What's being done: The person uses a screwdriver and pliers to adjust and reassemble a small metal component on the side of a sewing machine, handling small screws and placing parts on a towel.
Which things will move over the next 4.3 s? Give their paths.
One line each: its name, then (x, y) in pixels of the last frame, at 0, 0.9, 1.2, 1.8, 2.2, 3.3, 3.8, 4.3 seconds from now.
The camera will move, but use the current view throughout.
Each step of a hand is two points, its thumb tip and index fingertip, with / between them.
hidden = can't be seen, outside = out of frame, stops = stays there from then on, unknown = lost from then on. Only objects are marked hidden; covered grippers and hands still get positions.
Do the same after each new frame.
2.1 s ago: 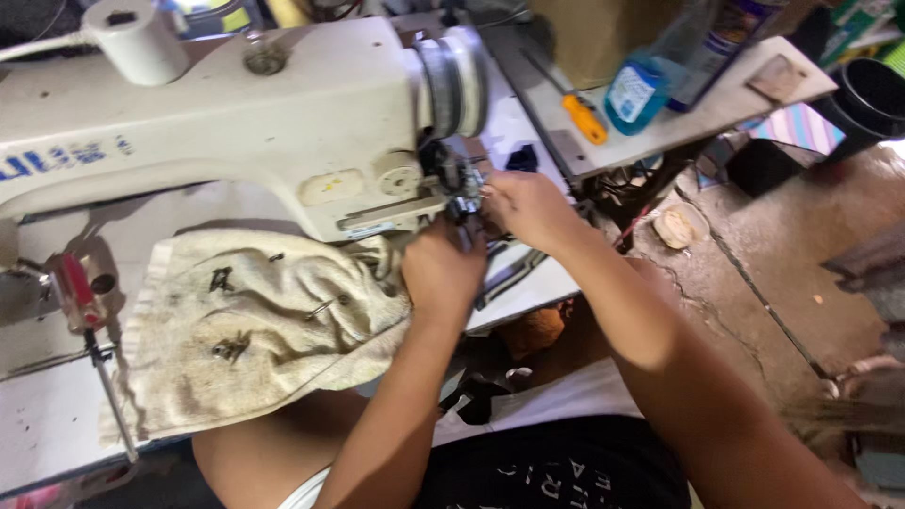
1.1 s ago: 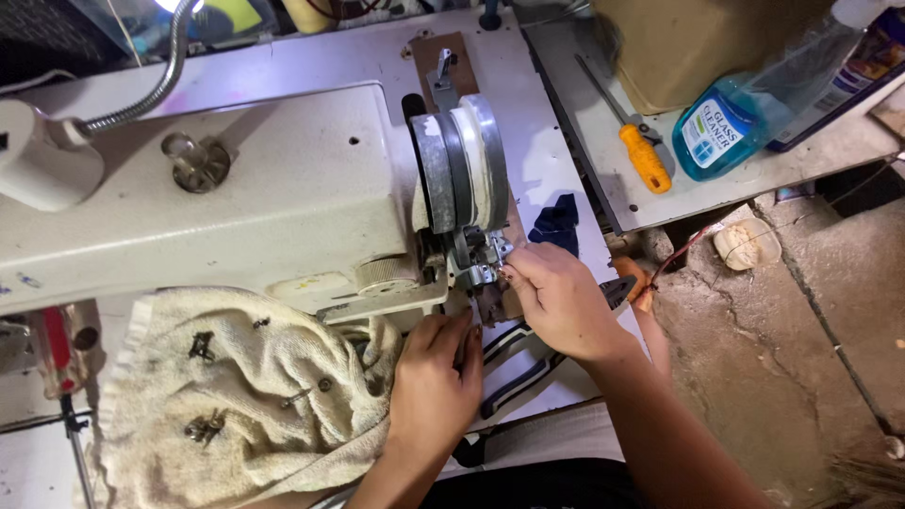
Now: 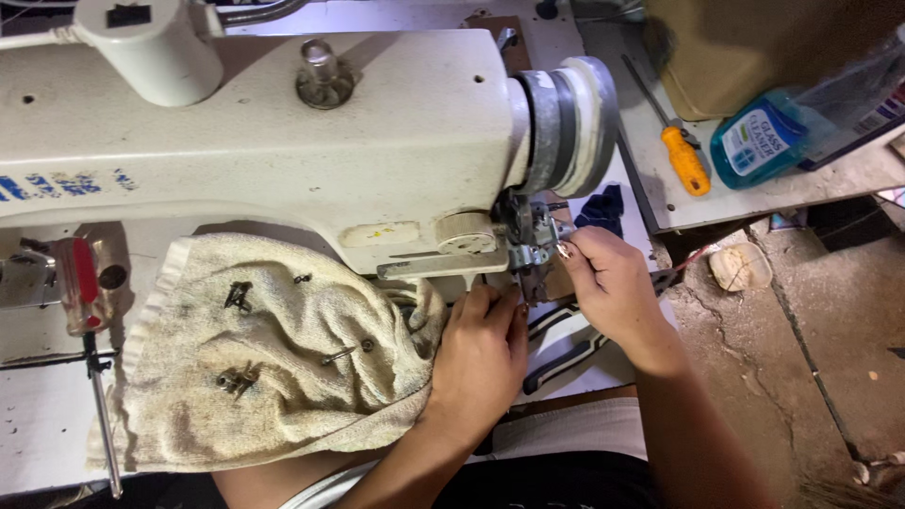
left hand: (518, 318)/(515, 293) (509, 293)/(506, 265) (533, 263)/(508, 271) (537, 256)/(514, 263) (526, 272)/(506, 274) (511, 286)/(506, 270) (512, 282)/(504, 273) (521, 281)/(507, 267)
right hand: (564, 246)/(567, 248) (564, 251)/(570, 254) (565, 251)/(570, 254) (564, 250)/(574, 257) (566, 250)/(570, 250) (566, 260)/(571, 267) stops

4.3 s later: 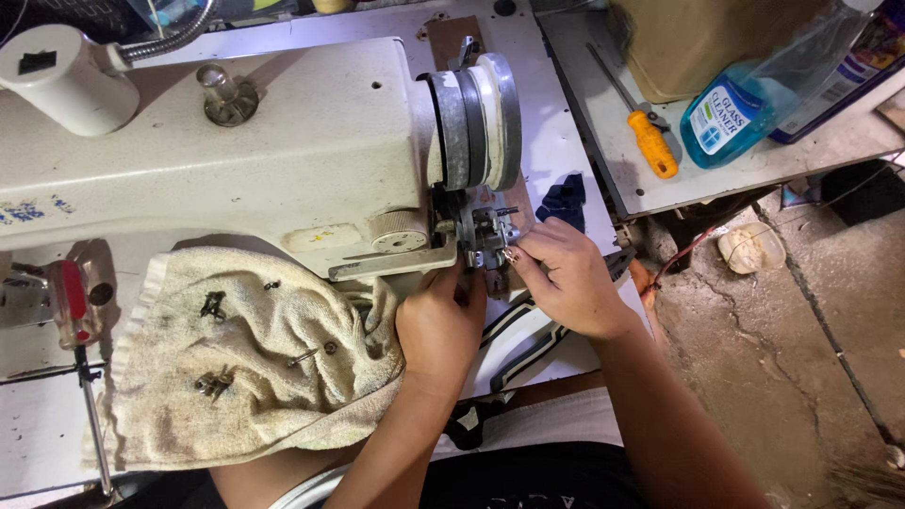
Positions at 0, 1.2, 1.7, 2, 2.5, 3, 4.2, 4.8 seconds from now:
left hand: (477, 275)/(464, 262) (466, 288)/(457, 293) (473, 275)/(463, 302) (480, 288)/(463, 295) (478, 289)/(461, 268) (459, 301)/(471, 267) (469, 290)/(461, 284) (480, 286)/(452, 277)
right hand: (515, 254)/(521, 258) (515, 270)/(526, 278) (516, 267)/(521, 273) (515, 266)/(524, 270) (517, 267)/(524, 272) (515, 268)/(522, 272) (519, 265)/(534, 275) (519, 267)/(530, 275)

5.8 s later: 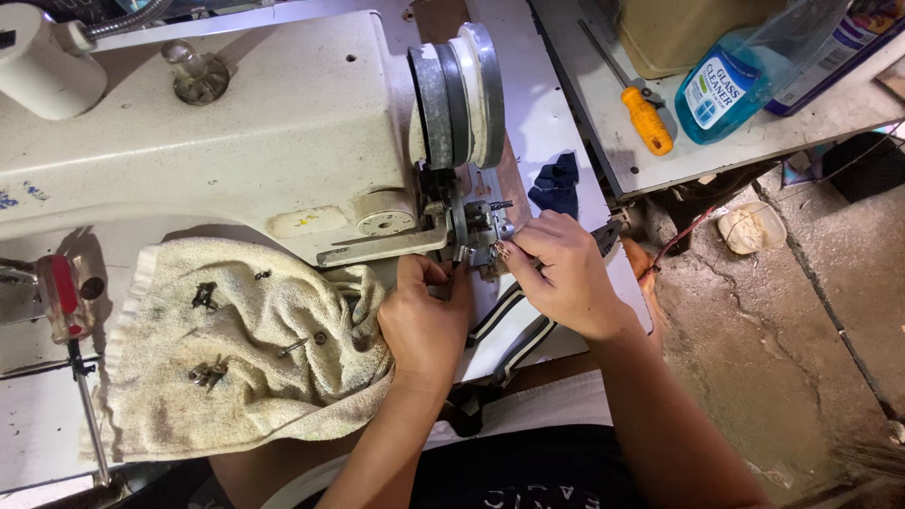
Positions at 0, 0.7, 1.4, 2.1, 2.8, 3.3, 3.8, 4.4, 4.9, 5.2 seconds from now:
small silver screw: (462, 254) (459, 285) (460, 332) (476, 343) (450, 287) (459, 256) (461, 255) hidden hidden hidden
left hand: (459, 267)/(436, 276) (448, 293)/(425, 295) (455, 357)/(421, 386) (474, 367)/(456, 340) (451, 308)/(451, 289) (455, 266)/(441, 268) (465, 263)/(455, 284) (470, 261)/(452, 275) (455, 268)/(451, 253) (455, 268)/(447, 249)
right hand: (509, 250)/(518, 255) (526, 254)/(527, 240) (516, 333)/(505, 311) (532, 321)/(520, 309) (506, 298)/(505, 263) (512, 254)/(509, 224) (508, 253)/(506, 225) (512, 253)/(507, 226) (515, 255)/(506, 227) (523, 220)/(518, 194)

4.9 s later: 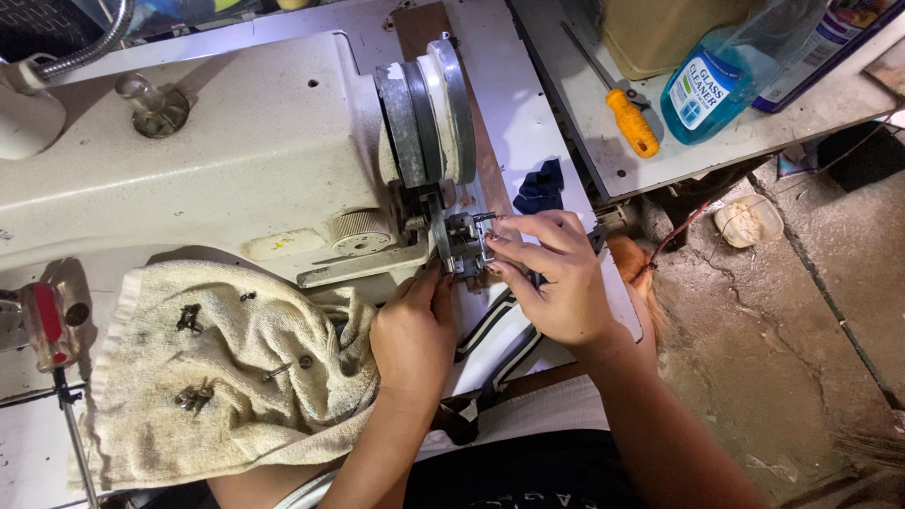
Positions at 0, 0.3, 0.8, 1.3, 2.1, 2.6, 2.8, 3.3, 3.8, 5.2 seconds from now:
left hand: (444, 281)/(439, 265) (444, 281)/(436, 262) (444, 282)/(437, 261) (444, 283)/(436, 264) (446, 289)/(441, 271) (446, 286)/(440, 271) (448, 285)/(439, 268) (450, 277)/(442, 300) stops
right hand: (501, 267)/(490, 240) (508, 232)/(501, 207) (494, 242)/(486, 212) (486, 270)/(485, 219) (494, 268)/(497, 264) stops

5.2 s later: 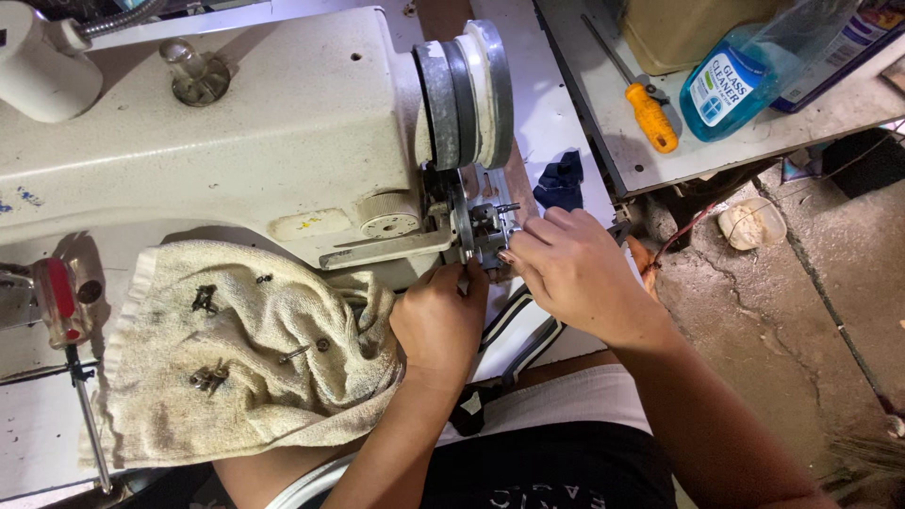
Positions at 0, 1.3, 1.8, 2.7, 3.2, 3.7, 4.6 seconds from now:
left hand: (472, 262)/(463, 283) (482, 257)/(469, 273) (482, 258)/(470, 267) (487, 270)/(469, 246) (473, 266)/(465, 270) (482, 275)/(468, 289) (473, 270)/(466, 287)

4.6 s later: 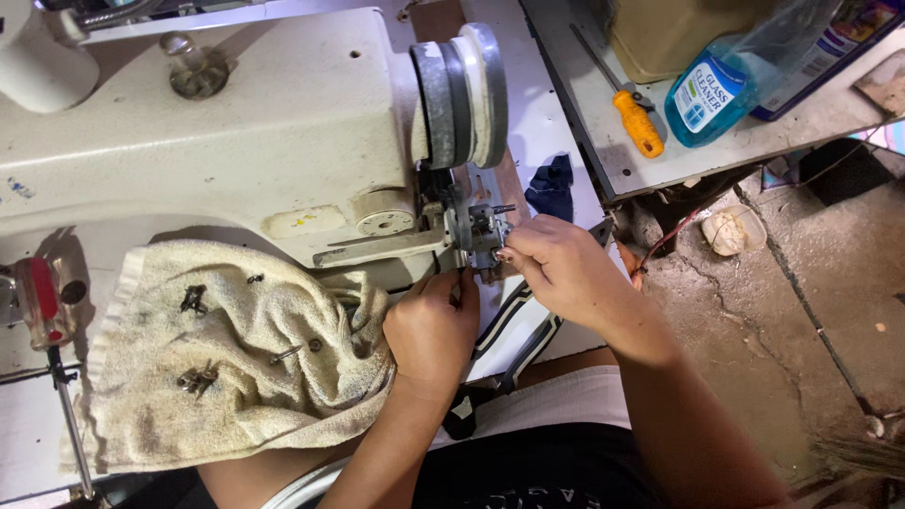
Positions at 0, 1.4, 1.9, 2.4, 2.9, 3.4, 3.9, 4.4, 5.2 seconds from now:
left hand: (468, 270)/(461, 287) (479, 266)/(463, 257) (478, 266)/(469, 276) (480, 271)/(467, 282) (475, 271)/(463, 263) (471, 274)/(457, 294) (477, 280)/(458, 293) (305, 327)/(304, 323) (255, 279)/(248, 273)
right hand: (513, 255)/(521, 256) (517, 262)/(536, 263) (515, 260)/(533, 261) (519, 260)/(534, 256) (519, 263)/(530, 264) (518, 263)/(527, 268) (519, 265)/(526, 261) (568, 243)/(580, 244) (596, 250)/(606, 251)

